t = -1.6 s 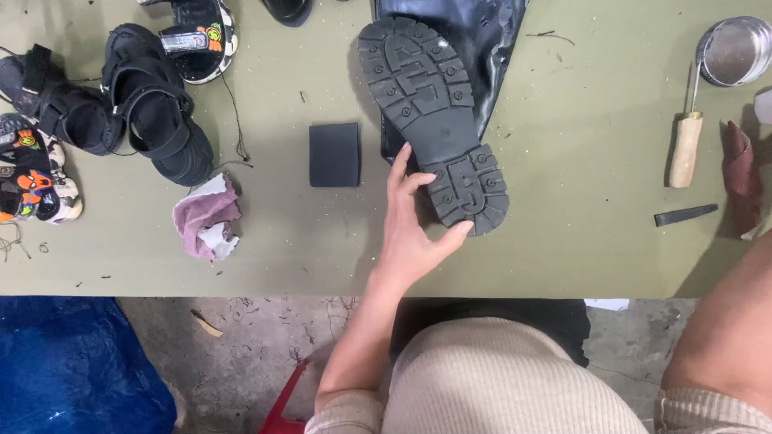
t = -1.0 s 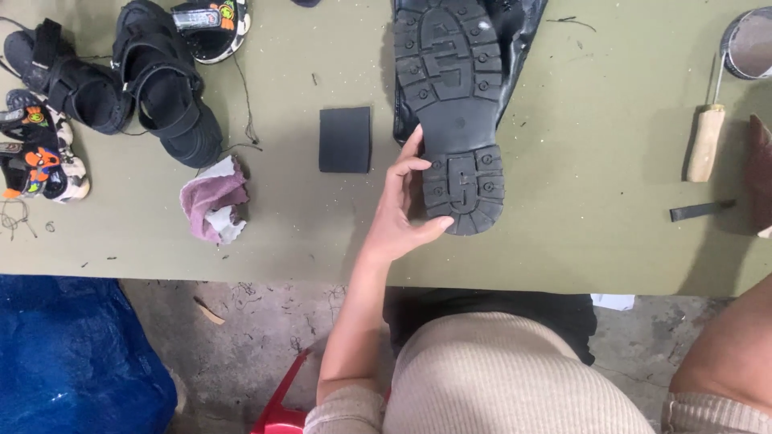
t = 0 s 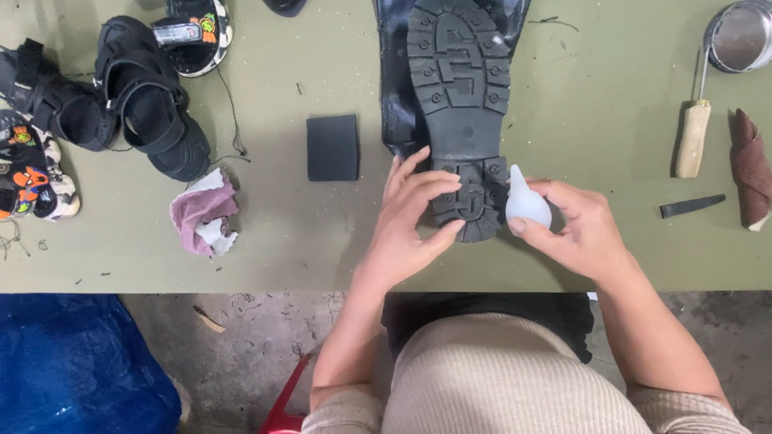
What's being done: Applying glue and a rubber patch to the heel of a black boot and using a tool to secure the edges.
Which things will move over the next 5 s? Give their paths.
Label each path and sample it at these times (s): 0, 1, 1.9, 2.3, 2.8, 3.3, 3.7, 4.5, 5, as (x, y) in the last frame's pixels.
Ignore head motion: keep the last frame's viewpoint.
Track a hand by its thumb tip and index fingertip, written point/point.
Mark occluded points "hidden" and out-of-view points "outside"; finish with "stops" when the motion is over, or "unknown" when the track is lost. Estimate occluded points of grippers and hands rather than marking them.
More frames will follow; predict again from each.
white plastic glue bottle: (527, 206) (513, 214) (520, 211) (527, 198) (524, 199) (508, 198) (517, 184) (548, 210) (534, 226)
small white bottle cap: (516, 175) (482, 205) (458, 200) (459, 261) (457, 262) (459, 264) (459, 264) (471, 269) (473, 274)
left hand: (464, 223)/(461, 187) (485, 215)/(487, 203) (459, 203)/(462, 195) (468, 257)/(463, 257) (465, 257)/(457, 265) (467, 261)/(458, 268) (466, 262)/(458, 270) (478, 272)/(467, 278) (481, 275)/(469, 280)
right hand: (513, 221)/(519, 194) (501, 230)/(495, 200) (508, 229)/(500, 199) (517, 213)/(512, 189) (517, 219)/(508, 185) (499, 211)/(498, 178) (503, 201)/(498, 171) (548, 224)/(536, 195) (530, 240)/(514, 212)

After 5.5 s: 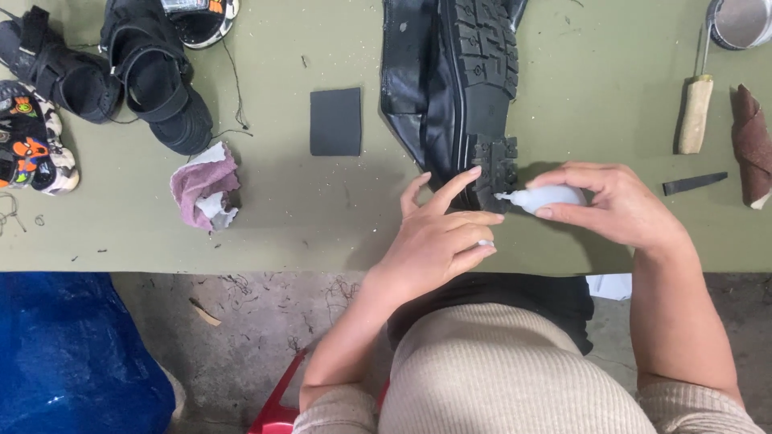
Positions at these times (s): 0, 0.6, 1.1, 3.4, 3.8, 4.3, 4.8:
small white bottle cap: (485, 244) (478, 181) (490, 186) hidden hidden hidden hidden
black square rubber patch: (335, 122) (335, 122) (335, 122) (351, 120) (498, 159) (517, 166) (498, 171)
left hand: (494, 245)/(483, 251) (475, 176)/(481, 170) (498, 188)/(498, 179) (330, 155)/(321, 138) (447, 181)/(448, 164) (482, 199)/(458, 148) (487, 188)/(449, 126)
right hand: (546, 213)/(532, 187) (528, 219)/(531, 186) (525, 210)/(543, 186) (662, 147)/(723, 90) (523, 177)/(535, 132) (541, 174)/(544, 136) (509, 184)/(527, 140)

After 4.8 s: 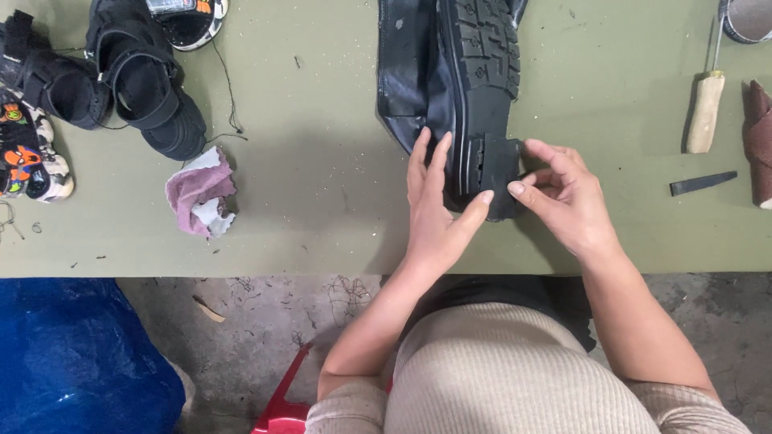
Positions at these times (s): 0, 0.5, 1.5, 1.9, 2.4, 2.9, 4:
black leather boot: (458, 96) (457, 86) (385, 84) (384, 86) (381, 86) (380, 84) (414, 111)
black square rubber patch: (499, 177) (460, 171) (380, 162) (380, 163) (376, 159) (375, 154) (417, 191)
left hand: (488, 197)/(449, 133) (436, 195)/(411, 127) (392, 184)/(344, 128) (417, 212)/(359, 125) (419, 205)/(351, 130) (410, 201)/(333, 132) (435, 216)/(396, 166)
right hand: (511, 189)/(529, 143) (494, 183)/(515, 120) (441, 154)/(429, 106) (439, 161)/(427, 107) (437, 165)/(425, 113) (440, 177)/(427, 113) (460, 185)/(464, 139)

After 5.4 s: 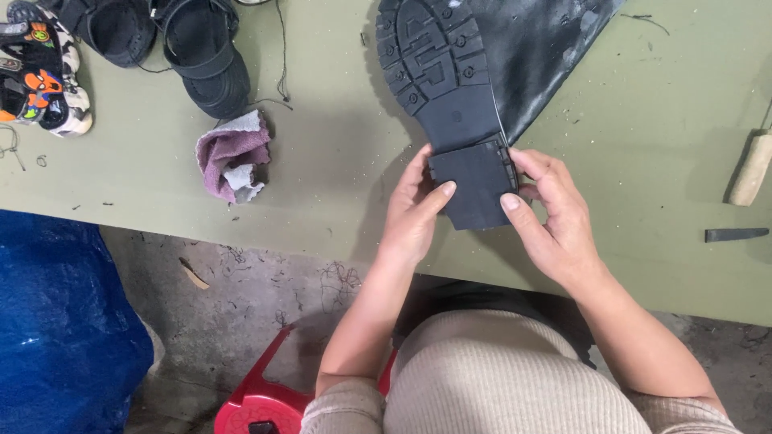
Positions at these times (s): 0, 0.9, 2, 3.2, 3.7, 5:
black leather boot: (468, 106) (523, 80) (546, 61) (575, 64) (576, 99) (578, 83)
black square rubber patch: (474, 186) (544, 173) (590, 136) hidden hidden hidden
left hand: (456, 187)/(432, 144) (521, 173)/(482, 133) (546, 130)/(490, 87) (466, 128)/(438, 96) (467, 50)/(467, 49) (432, 93)/(457, 74)
right hand: (506, 198)/(511, 150) (513, 231)/(598, 141) (561, 185)/(584, 131) (655, 145)/(613, 133) (637, 181)/(594, 165) (714, 173)/(633, 143)

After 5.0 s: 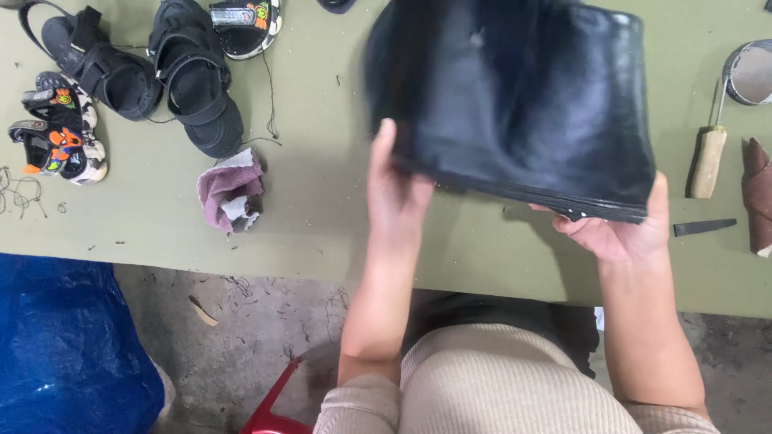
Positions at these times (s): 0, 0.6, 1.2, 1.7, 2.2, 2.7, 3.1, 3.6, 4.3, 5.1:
black leather boot: (513, 102) (348, 88) (509, 65) (498, 68) (499, 76) (505, 81) (515, 76) (504, 82) (498, 68) (502, 61)
black square rubber patch: hidden hidden (529, 122) (528, 124) (540, 114) (542, 121) (555, 111) stops
wooden-handled awl: (710, 148) (710, 148) (710, 148) (710, 148) (710, 148) (710, 148) (710, 148) (710, 145) (589, 179) (569, 150)
left hand: (389, 121)/(412, 104) (325, 110)/(352, 69) (453, 19)/outside (419, 74)/outside (429, 89)/(414, 38) (430, 119)/(409, 72) (479, 123)/(458, 58) (469, 88)/(467, 67) (456, 51)/(459, 44) (458, 49)/(458, 43)
right hand: (642, 169)/(574, 150) (540, 92)/(510, 111) (557, 49)/(540, 81) (559, 54)/(558, 77) (587, 70)/(574, 73) (583, 109)/(581, 89) (731, 126)/(739, 106) (688, 166)/(729, 128) (587, 196)/(586, 160) (569, 159)/(561, 127)

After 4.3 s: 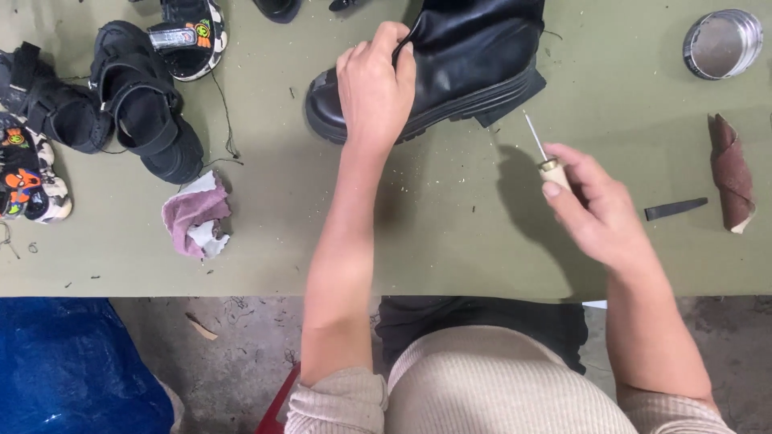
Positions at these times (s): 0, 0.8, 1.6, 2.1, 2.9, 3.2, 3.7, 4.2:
wooden-handled awl: (552, 171) (527, 142) (522, 141) (519, 138) (537, 166) (538, 162) (569, 153) (564, 145)
thin black thread: (223, 159) (223, 159) (223, 159) (223, 159) (223, 159) (230, 157) (241, 153) (253, 149)
left hand: (403, 51)/(405, 43) (405, 48)/(404, 41) (410, 65)/(412, 58) (412, 69)/(413, 62) (321, 92)/(322, 76) (227, 106)/(210, 90) (226, 93)/(229, 91) (251, 127)/(259, 129)
right hand: (552, 188)/(548, 152) (529, 153)/(519, 119) (525, 155)/(520, 128) (521, 147)/(516, 129) (540, 159)/(530, 133) (542, 161)/(534, 132) (563, 160)/(568, 123) (560, 160)/(575, 123)

